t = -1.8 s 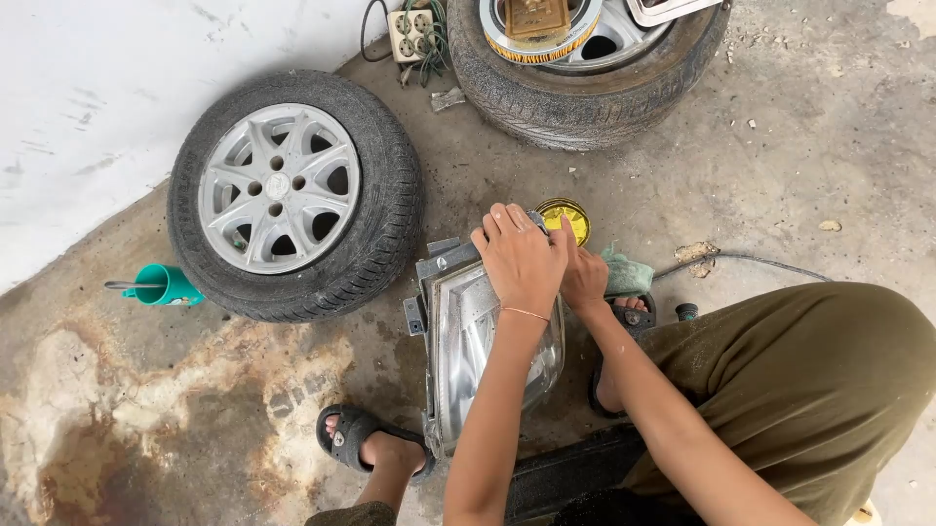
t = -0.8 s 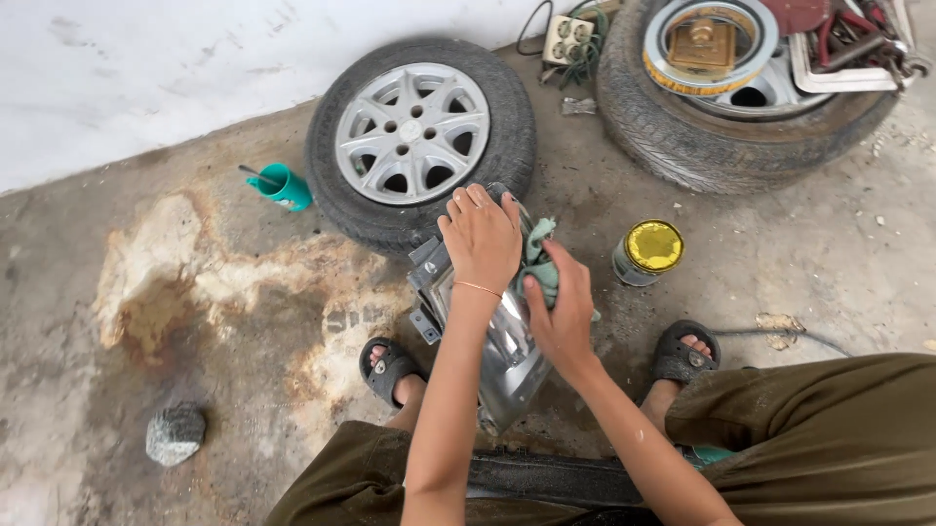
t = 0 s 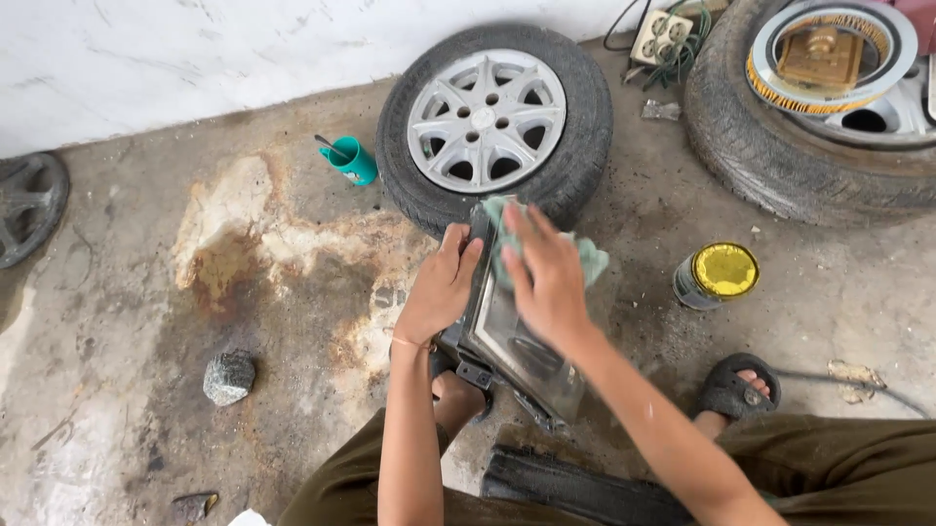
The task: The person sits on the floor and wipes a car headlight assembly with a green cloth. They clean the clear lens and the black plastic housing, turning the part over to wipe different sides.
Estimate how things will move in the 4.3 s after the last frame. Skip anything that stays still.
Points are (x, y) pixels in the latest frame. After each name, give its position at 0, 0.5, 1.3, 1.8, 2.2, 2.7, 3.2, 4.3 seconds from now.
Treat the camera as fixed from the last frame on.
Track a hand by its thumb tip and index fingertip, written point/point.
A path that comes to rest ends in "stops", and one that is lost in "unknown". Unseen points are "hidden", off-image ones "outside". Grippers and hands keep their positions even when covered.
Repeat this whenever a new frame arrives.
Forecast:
car headlight assembly: (512, 330) (510, 284) (499, 344) (460, 367) (462, 373) (461, 371) (455, 337) (482, 370)
green cloth: (548, 245) (561, 271) (495, 237) (484, 260) (477, 256) (476, 261) (459, 260) (485, 227)
left hand: (472, 240)/(476, 240) (454, 229)/(476, 237) (426, 283)/(446, 259) (396, 305)/(422, 272) (385, 296)/(423, 276) (383, 296)/(425, 277) (364, 289)/(394, 272) (401, 361)/(446, 298)
right hand: (506, 247)/(506, 207) (488, 321)/(484, 272) (461, 281)/(463, 261) (458, 337)/(454, 317) (456, 324)/(441, 301) (455, 325)/(440, 310) (464, 248)/(478, 224) (455, 190)/(440, 181)

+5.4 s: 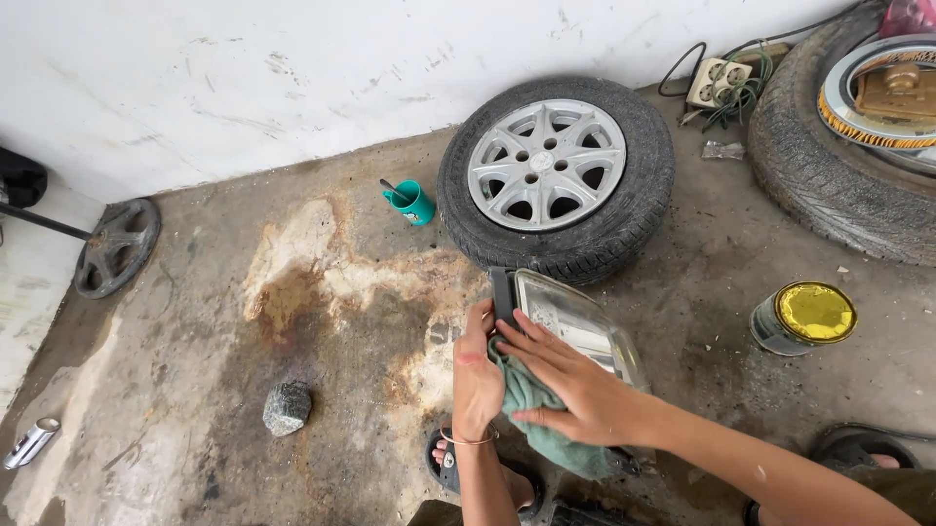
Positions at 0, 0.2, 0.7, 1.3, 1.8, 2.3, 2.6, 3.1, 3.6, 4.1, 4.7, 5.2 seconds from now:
car headlight assembly: (567, 345) (570, 369) (545, 360) (532, 356) (565, 358) (589, 382) (588, 380) (602, 372) (620, 340) (581, 326) (575, 341) (577, 346)
green cloth: (544, 415) (599, 282) (696, 424) (631, 375) (655, 376) (636, 309) (661, 391) (699, 388) (681, 307) (633, 360) (621, 390) (618, 382)
left hand: (467, 359)/(503, 304) (497, 326)/(498, 309) (476, 325)/(468, 321) (470, 324)/(459, 318) (519, 331)/(511, 318) (525, 336)/(516, 324) (539, 327)/(533, 312) (556, 312)/(548, 301) (567, 297)/(574, 284) (538, 321)/(543, 296) (540, 297)/(513, 286) (547, 297)/(513, 284)
right hand: (513, 420)/(496, 340) (588, 243)/(583, 185) (638, 356)/(619, 344) (608, 426)/(596, 398) (589, 397)/(586, 384) (563, 313)/(551, 276) (657, 332)/(647, 332) (664, 332)/(654, 325) (594, 295)/(592, 262) (569, 418)/(573, 404) (580, 402)/(586, 397) (600, 388)/(649, 346)

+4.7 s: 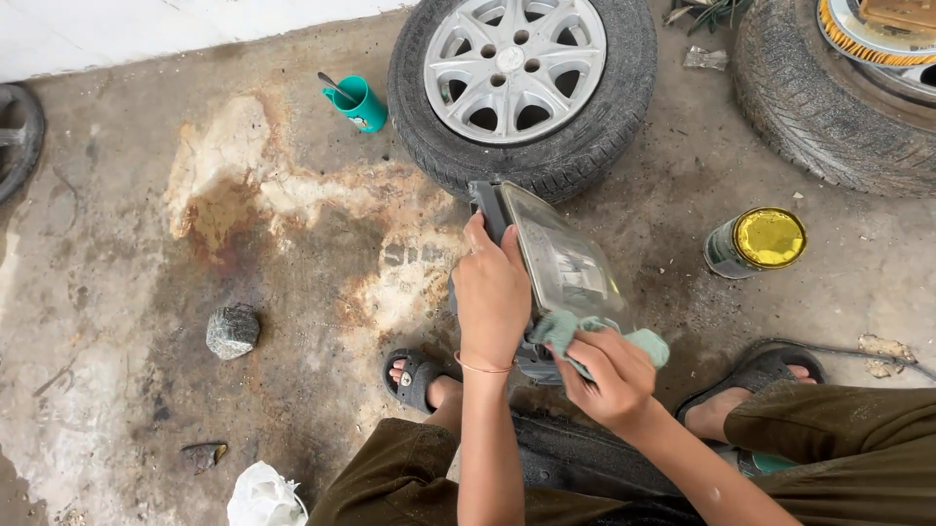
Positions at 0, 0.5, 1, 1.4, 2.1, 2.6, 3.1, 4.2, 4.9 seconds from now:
car headlight assembly: (548, 281) (551, 286) (537, 288) (537, 293) (540, 292) (529, 292) (531, 294) (543, 297) (553, 287)
green cloth: (597, 336) (596, 331) (594, 340) (591, 343) (600, 337) (618, 348) (617, 345) (644, 350) (650, 366)
left hand: (513, 231)/(482, 216) (521, 230)/(482, 214) (501, 237)/(466, 232) (492, 243)/(458, 238) (499, 246)/(462, 239) (484, 242)/(452, 239) (480, 246)/(446, 245) (479, 246)/(448, 246) (504, 243)/(469, 241)
right hand: (552, 349)/(559, 343) (575, 335)/(636, 294) (558, 345)/(586, 340) (558, 348)/(574, 349) (563, 338)/(548, 336) (585, 337)/(579, 336) (579, 334)/(568, 336) (637, 338)/(640, 337) (578, 355)/(571, 354)

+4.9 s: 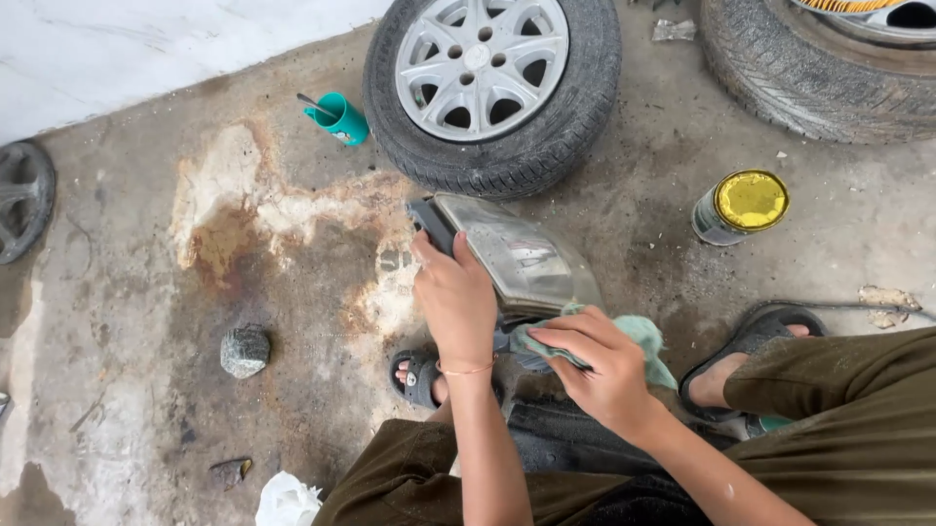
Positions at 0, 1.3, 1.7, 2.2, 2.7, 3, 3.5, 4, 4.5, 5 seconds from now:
car headlight assembly: (515, 275) (487, 289) (484, 284) (494, 280) (501, 276) (513, 284) (487, 290) (502, 303) (541, 326) (536, 341)
green cloth: (607, 339) (655, 338) (640, 329) (643, 322) (617, 310) (539, 257) (555, 280) (538, 232) (556, 211) (517, 243)
left hand: (461, 238)/(432, 240) (411, 251)/(386, 260) (415, 243)/(388, 253) (422, 240)/(397, 246) (435, 239)/(408, 239) (451, 248)/(438, 237) (434, 265)/(432, 247) (474, 289)/(463, 235) (545, 300)/(490, 242) (537, 283)/(464, 281)
right hand: (539, 336)/(532, 336) (604, 306)/(605, 303) (597, 315)/(595, 312) (599, 331)/(590, 327) (606, 273)/(609, 262) (467, 266)/(460, 223) (474, 288)/(455, 251) (471, 239)/(442, 198) (477, 192)/(473, 176) (522, 230)/(502, 244)

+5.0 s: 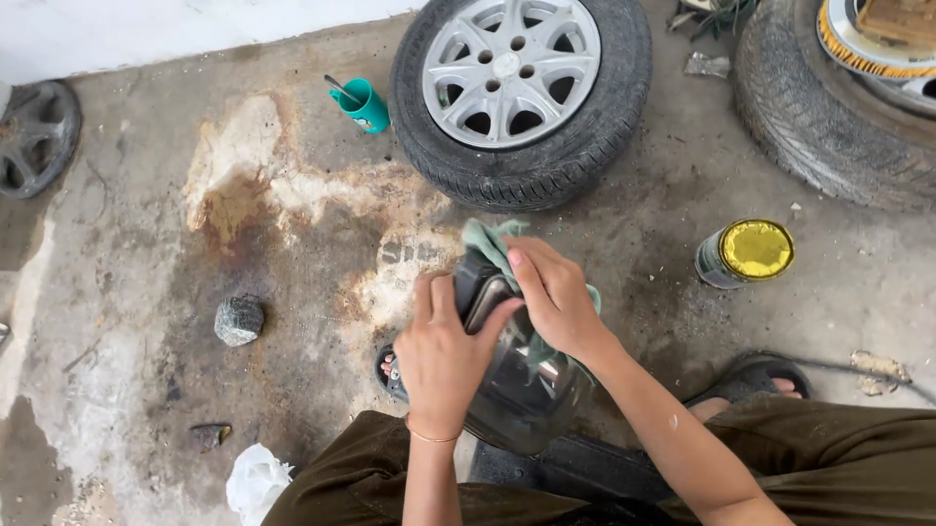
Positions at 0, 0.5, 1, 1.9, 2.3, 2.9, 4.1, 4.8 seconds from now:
car headlight assembly: (515, 358) (543, 358) (524, 350) (498, 335) (505, 289) (508, 265) (502, 327) (440, 364)
green cloth: (512, 260) (603, 321) (610, 318) (585, 367) (594, 319) (586, 289) (561, 264) (573, 314)
left hand: (525, 302)/(455, 288) (520, 335)/(463, 323) (483, 343)/(418, 321) (468, 279)/(413, 288) (469, 221)/(427, 241) (475, 218)/(455, 219) (503, 297)/(487, 259) (525, 324)/(503, 276)
right hand: (518, 249)/(497, 258) (573, 328)/(556, 310) (601, 330)/(581, 318) (613, 348)/(595, 333) (575, 349)/(570, 311) (527, 313)/(524, 268) (507, 289)/(527, 215) (547, 341)/(557, 288)

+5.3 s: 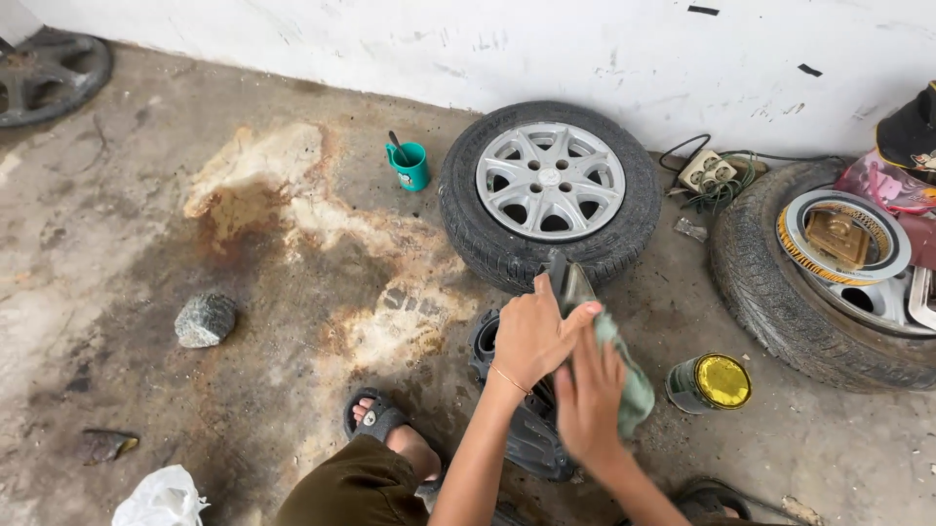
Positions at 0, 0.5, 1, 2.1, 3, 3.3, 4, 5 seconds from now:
car headlight assembly: (534, 383) (545, 377) (533, 374) (552, 343) (570, 335) (592, 318) (567, 349) (578, 384)
green cloth: (622, 373) (597, 343) (595, 348) (594, 424) (620, 289) (617, 357) (601, 367) (569, 484)
left hand: (600, 307)/(543, 285) (560, 301)/(511, 284) (508, 286)/(485, 281) (545, 256)/(534, 253) (565, 254)/(552, 259) (571, 254)/(556, 258) (577, 280)/(543, 302) (617, 392)/(585, 368)
right hand: (561, 367)/(573, 320) (539, 336)/(547, 294) (544, 312)/(543, 282) (617, 392)/(605, 394) (562, 264)/(572, 233) (542, 375)/(562, 324) (527, 374)/(543, 340) (637, 380)/(603, 369)

